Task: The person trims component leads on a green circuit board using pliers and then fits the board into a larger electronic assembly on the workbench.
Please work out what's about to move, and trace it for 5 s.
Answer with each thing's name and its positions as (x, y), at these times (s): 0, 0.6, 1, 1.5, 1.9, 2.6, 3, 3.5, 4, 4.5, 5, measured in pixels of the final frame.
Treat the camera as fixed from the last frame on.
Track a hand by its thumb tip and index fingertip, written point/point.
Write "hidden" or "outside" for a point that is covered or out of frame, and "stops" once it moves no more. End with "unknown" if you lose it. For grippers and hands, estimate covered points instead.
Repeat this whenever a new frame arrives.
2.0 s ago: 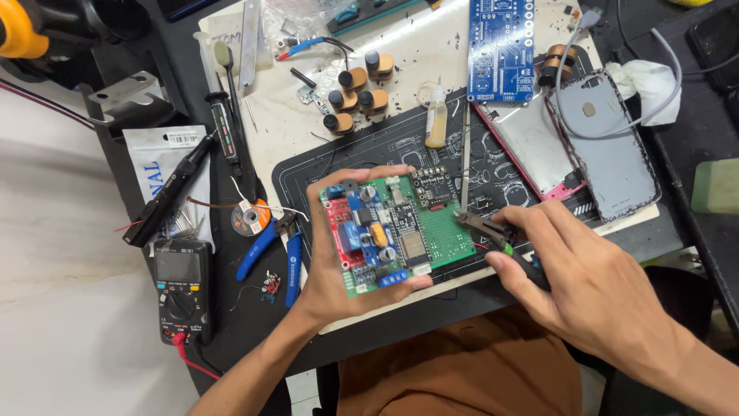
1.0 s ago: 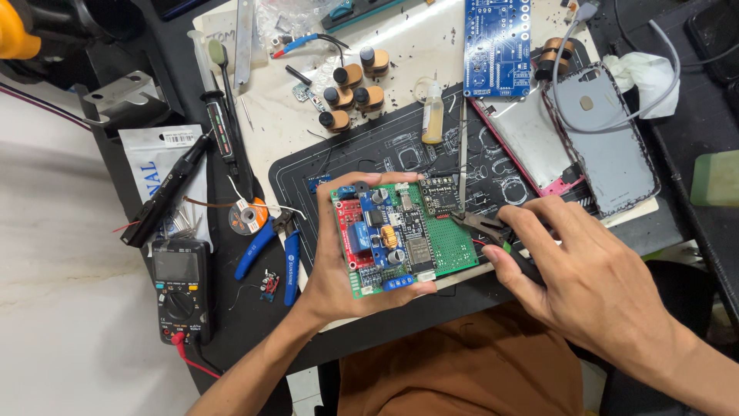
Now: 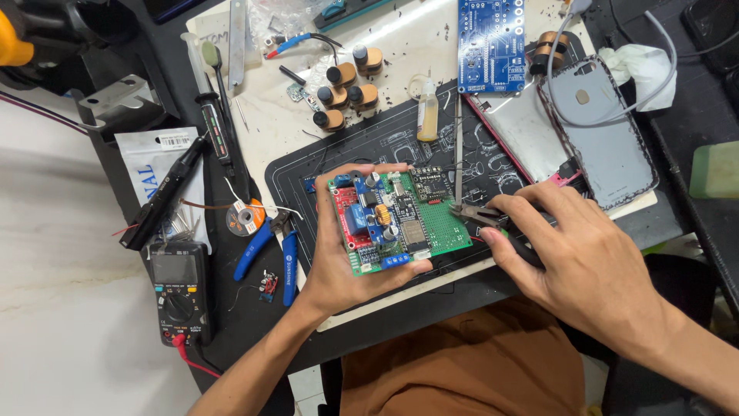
green circuit board with modules: (398, 221) (406, 227) (404, 224) (403, 222) (405, 223) (405, 219) (408, 220) (405, 240) (422, 247) (414, 240) (418, 245)
green and black handled pliers: (491, 218) (488, 225) (485, 231) (483, 234) (482, 231) (476, 233) (489, 229) (488, 230) (479, 231) (478, 230) (480, 221)
left hand: (428, 269)/(370, 179) (434, 278)/(382, 181) (421, 271)/(381, 170) (420, 272)/(386, 174) (424, 273)/(383, 168) (420, 267)/(389, 172) (430, 274)/(383, 176) (450, 280)/(380, 209) (457, 281)/(388, 224) (452, 277)/(376, 217) (453, 278)/(382, 218)
right hand: (489, 241)/(502, 206) (484, 245)/(497, 214) (487, 250)/(502, 227) (479, 251)/(496, 234) (479, 252)/(486, 220) (477, 248)/(495, 238) (485, 248)/(497, 215) (482, 249)/(497, 220) (470, 248)/(489, 227) (470, 243)/(485, 226) (474, 235)/(486, 211)

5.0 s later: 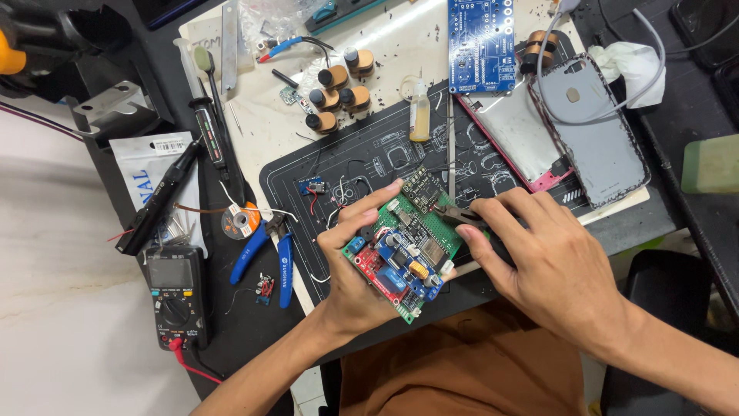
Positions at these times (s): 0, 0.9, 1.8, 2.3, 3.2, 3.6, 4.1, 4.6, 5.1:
right hand: (467, 234)/(478, 210) (466, 235)/(481, 219) (472, 232)/(489, 208) (465, 235)/(481, 214) (473, 228)/(488, 207) (472, 229)/(488, 208) (475, 232)/(493, 215) (467, 238)/(484, 229) (474, 230)/(491, 211)

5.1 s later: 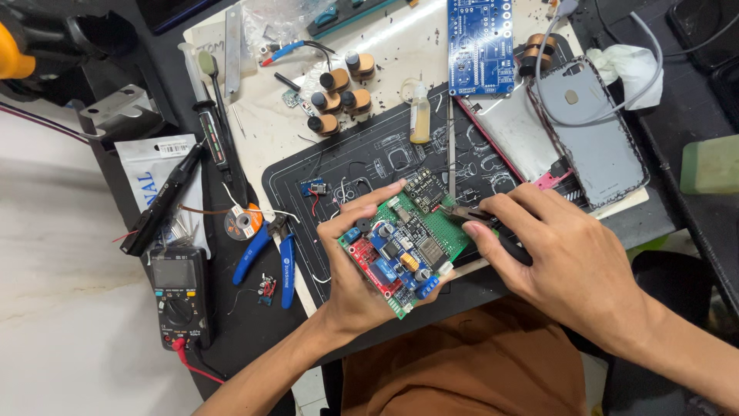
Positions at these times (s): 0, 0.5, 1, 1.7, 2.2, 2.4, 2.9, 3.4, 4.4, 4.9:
green circuit board with modules: (408, 242) (414, 247) (415, 246) (379, 212) (377, 223) (382, 231) (394, 241) (400, 245) (394, 231) (402, 241)
green and black handled pliers: (483, 217) (478, 224) (478, 225) (521, 204) (506, 228) (507, 233) (496, 234) (495, 237) (506, 224) (491, 231)
left hand: (449, 281)/(375, 214) (455, 286)/(378, 218) (455, 286)/(384, 218) (377, 244)/(355, 175) (375, 266)/(364, 179) (380, 278)/(362, 179) (413, 295)/(363, 196) (418, 299)/(367, 198) (413, 280)/(364, 191) (429, 293)/(372, 197)
right hand: (474, 231)/(491, 212) (471, 236)/(489, 222) (472, 241)/(491, 226) (510, 218)/(525, 198) (499, 250)/(514, 220) (498, 255)/(512, 223) (498, 259)/(514, 220) (492, 261)/(510, 222) (505, 245)/(526, 211) (483, 255)/(503, 215)

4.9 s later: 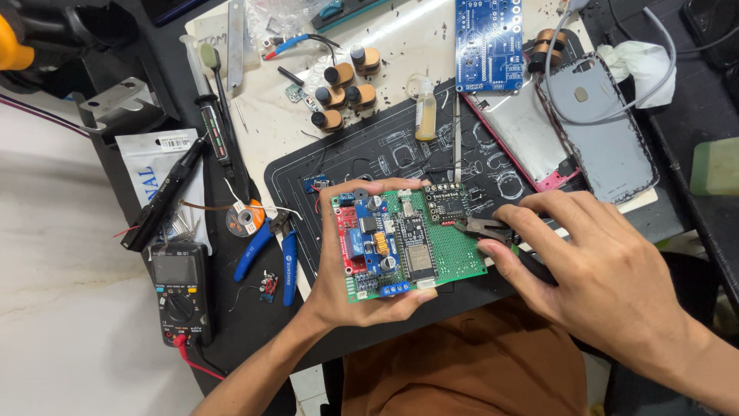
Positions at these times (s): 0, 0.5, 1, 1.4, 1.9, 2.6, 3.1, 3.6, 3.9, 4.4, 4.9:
left hand: (434, 294)/(376, 196) (428, 290)/(381, 191) (420, 284)/(385, 177) (427, 283)/(376, 188) (423, 287)/(382, 185) (438, 284)/(380, 193) (444, 290)/(385, 203) (442, 286)/(387, 194) (433, 282)/(384, 190) (424, 280)/(386, 183) (418, 280)/(390, 176)
right hand: (490, 255)/(511, 215) (488, 255)/(507, 218) (486, 260)/(506, 239) (492, 256)/(507, 221) (487, 256)/(503, 227) (488, 258)/(500, 227) (484, 253)/(498, 217) (489, 252)/(502, 226) (488, 249)/(501, 215) (487, 253)/(499, 222) (487, 258)/(501, 226)

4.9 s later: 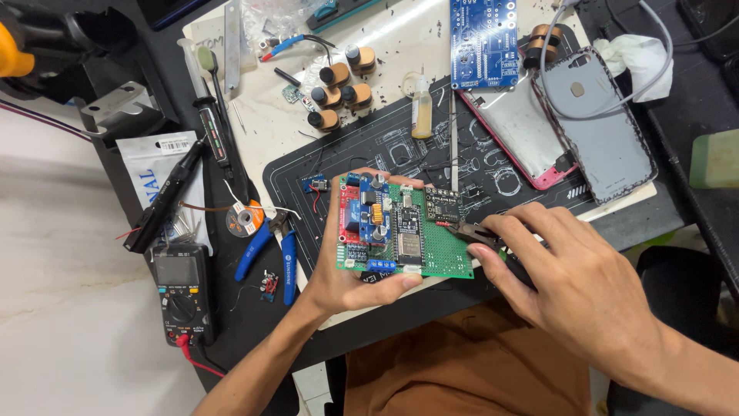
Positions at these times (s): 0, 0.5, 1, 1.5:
left hand: (412, 279)/(383, 175) (419, 279)/(384, 175) (436, 285)/(384, 186) (436, 285)/(385, 189)
right hand: (481, 256)/(495, 224) (481, 254)/(497, 236) (481, 252)/(500, 238) (483, 252)/(503, 240)

